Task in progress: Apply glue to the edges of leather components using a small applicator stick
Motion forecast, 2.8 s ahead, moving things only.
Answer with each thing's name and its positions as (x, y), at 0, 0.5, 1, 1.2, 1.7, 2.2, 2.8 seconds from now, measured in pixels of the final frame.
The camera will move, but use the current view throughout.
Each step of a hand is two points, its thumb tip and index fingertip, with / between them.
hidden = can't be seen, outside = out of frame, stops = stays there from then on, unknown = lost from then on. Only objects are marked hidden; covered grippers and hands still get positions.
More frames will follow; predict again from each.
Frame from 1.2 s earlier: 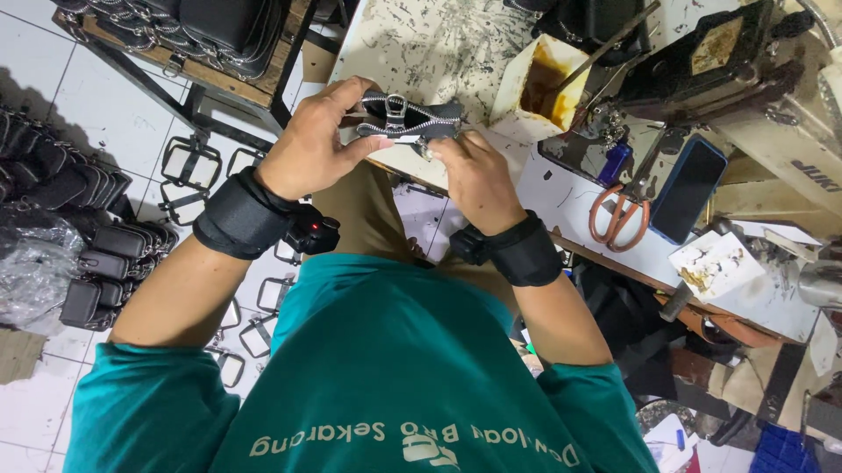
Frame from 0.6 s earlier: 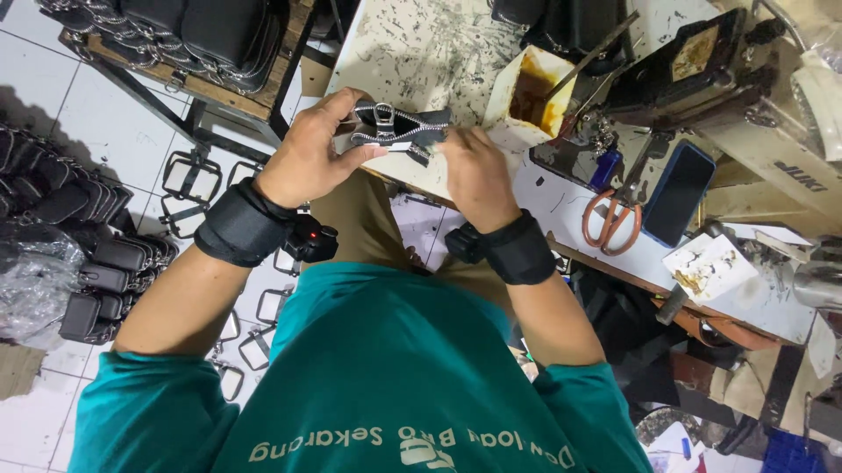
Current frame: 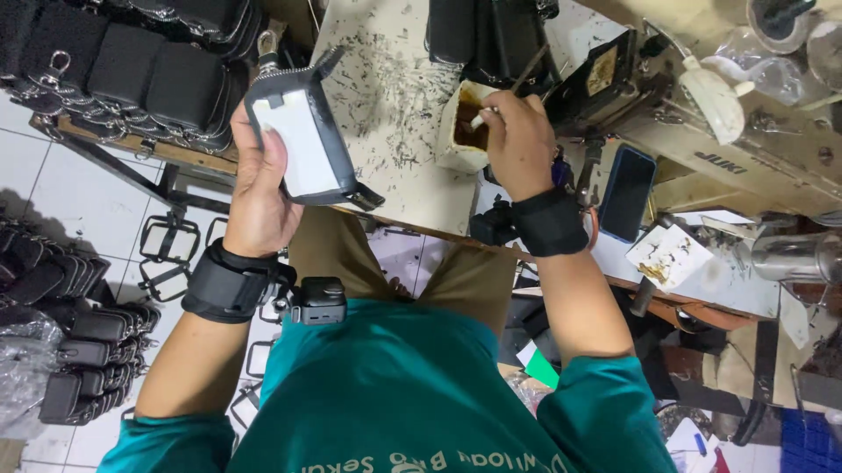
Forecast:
black zippered leather pouch with white panel: (303, 137) (333, 148) (347, 158) (349, 161) (352, 170) (361, 177) (359, 180)
small white glue applicator stick: (482, 118) (493, 136) (370, 195) (374, 200) (384, 204) (373, 211) (394, 200)
left hand: (263, 134)/(266, 99) (295, 131)/(323, 120) (314, 139)/(348, 135) (317, 142)/(353, 136) (323, 151)/(359, 148) (330, 159)/(363, 156) (331, 160)/(371, 155)
right hand: (485, 111)/(487, 110) (500, 122)/(501, 114) (392, 200)/(375, 201) (394, 208)/(375, 210) (415, 213)/(397, 214) (397, 211)/(370, 216) (420, 208)/(402, 208)

